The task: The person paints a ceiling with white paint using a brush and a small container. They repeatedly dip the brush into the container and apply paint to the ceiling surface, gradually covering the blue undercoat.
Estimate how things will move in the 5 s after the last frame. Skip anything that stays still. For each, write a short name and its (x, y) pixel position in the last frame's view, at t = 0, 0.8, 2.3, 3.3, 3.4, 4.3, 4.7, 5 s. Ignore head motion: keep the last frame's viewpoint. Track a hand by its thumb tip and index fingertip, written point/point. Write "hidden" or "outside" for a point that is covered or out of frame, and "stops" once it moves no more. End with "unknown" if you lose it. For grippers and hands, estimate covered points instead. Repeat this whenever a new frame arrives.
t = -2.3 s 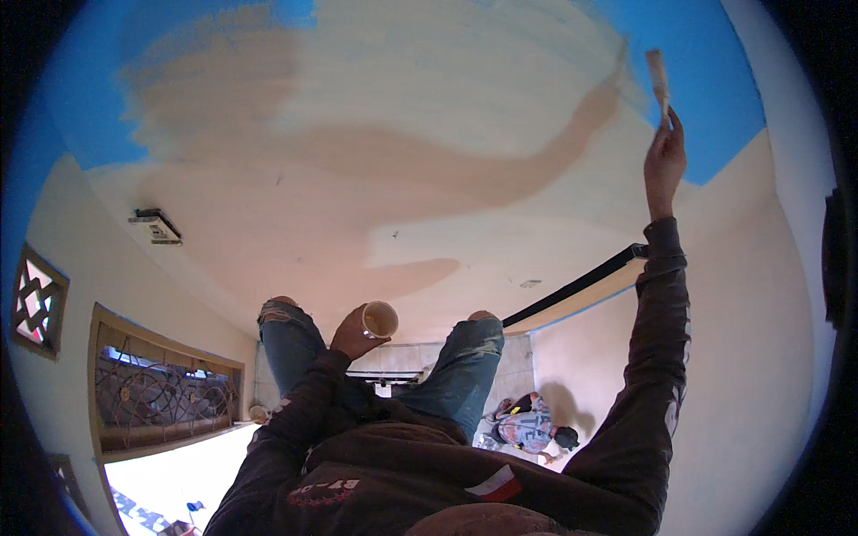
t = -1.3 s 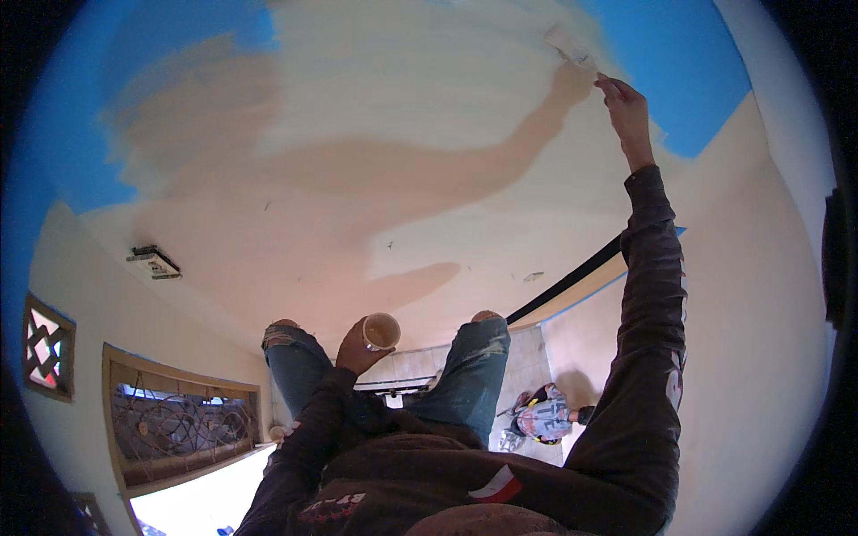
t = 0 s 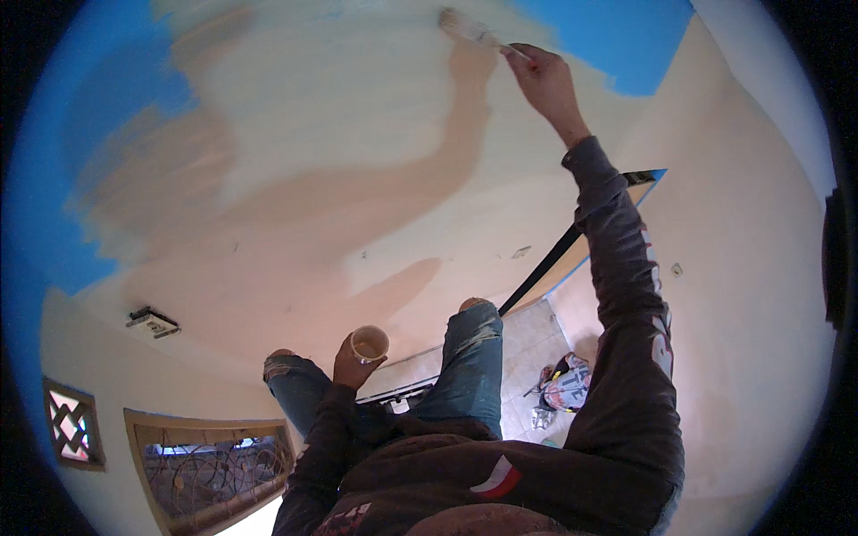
paintbrush with orange-tipped handle: (480, 35) (578, 54) (387, 311) (384, 320) (384, 321) (381, 306) (283, 280) (124, 143)
small white plastic paint cup: (369, 344) (373, 344) (409, 352) (409, 349) (408, 349) (413, 338) stops
left hand: (385, 358)/(361, 331) (388, 359)/(365, 331) (422, 377)/(402, 330) (419, 373)/(405, 327) (418, 373)/(402, 327) (418, 364)/(402, 310) (306, 307)/(303, 299) (120, 183)/(108, 169)
right hand: (510, 52)/(512, 44) (578, 68)/(582, 74) (410, 332)/(400, 320) (409, 335)/(397, 328) (409, 335)/(397, 324) (400, 367)/(413, 301) (401, 358)/(418, 298) (402, 355)/(420, 296)

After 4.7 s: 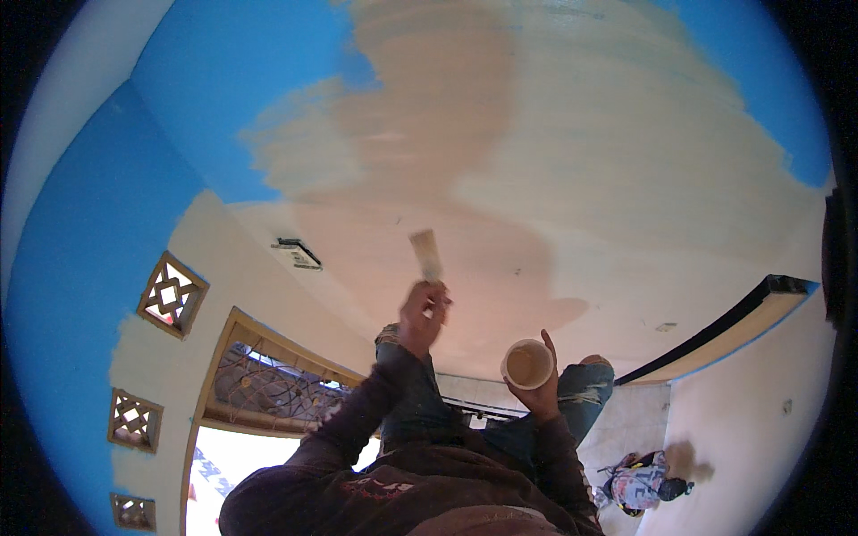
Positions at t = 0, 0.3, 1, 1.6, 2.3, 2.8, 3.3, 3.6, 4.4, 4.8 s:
paintbrush with orange-tipped handle: (430, 265) (308, 104) hidden hidden hidden outside (294, 31) (242, 67) (343, 64) (378, 157)
left hand: (441, 297)/(441, 289) (299, 136)/(289, 122) outside outside outside outside (279, 44)/(278, 34) (234, 78)/(229, 70) (334, 71)/(330, 64) (356, 174)/(354, 162)

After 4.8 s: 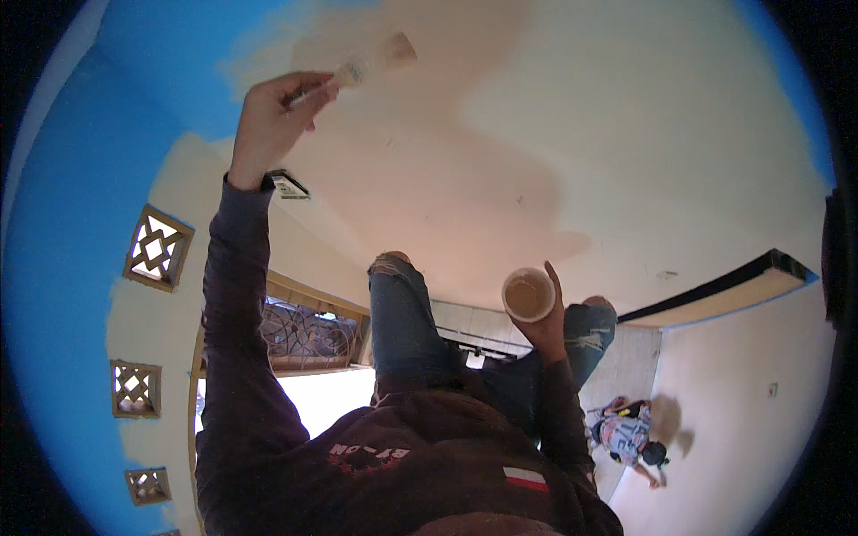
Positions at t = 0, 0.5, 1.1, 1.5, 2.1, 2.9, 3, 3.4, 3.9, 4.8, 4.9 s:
paintbrush with orange-tipped handle: (357, 72) (461, 247) (491, 270) (501, 276) (488, 268) (469, 259) (473, 260) (469, 261) stops
small white plastic paint cup: (528, 295) (515, 266) (504, 283) (506, 287) (489, 285) (493, 287) (493, 285) (495, 287) (504, 291) stops
left hand: (330, 92)/(328, 81) (434, 253)/(435, 240) (488, 273)/(484, 259) (505, 284)/(504, 270) (485, 275)/(485, 261) (464, 252)/(459, 243) (460, 248)/(455, 241) (452, 244)/(448, 241) (443, 241)/(445, 242) (436, 244)/(440, 245) (437, 244)/(440, 245)
right hand: (507, 308)/(545, 265) (494, 286)/(525, 246) (488, 298)/(515, 263) (483, 303)/(511, 265) (475, 306)/(500, 264) (479, 308)/(509, 265) stops

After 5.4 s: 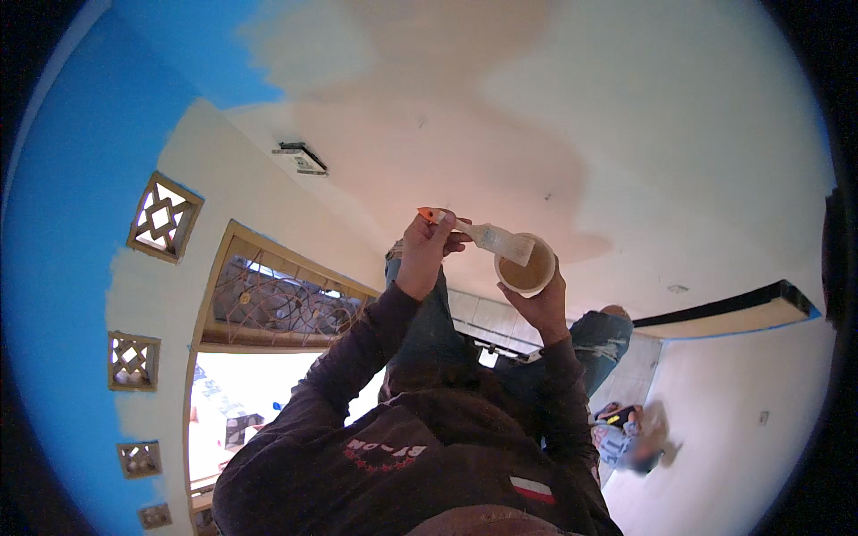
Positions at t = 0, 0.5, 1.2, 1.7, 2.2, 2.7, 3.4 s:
paintbrush with orange-tipped handle: (483, 236) (441, 165) (436, 162) (436, 162) (440, 161) (387, 40) outside
small white plastic paint cup: (526, 264) (501, 198) (491, 196) (489, 195) (487, 198) (478, 172) (442, 72)
left hand: (449, 212)/(455, 215) (395, 154)/(406, 153) (390, 151)/(403, 154) (389, 154)/(401, 157) (390, 154)/(402, 156) (344, 54)/(357, 57) outside
right hand: (500, 284)/(531, 244) (475, 227)/(507, 181) (466, 226)/(498, 178) (465, 228)/(497, 178) (464, 228)/(495, 178) (455, 203)/(484, 155) (416, 100)/(450, 62)

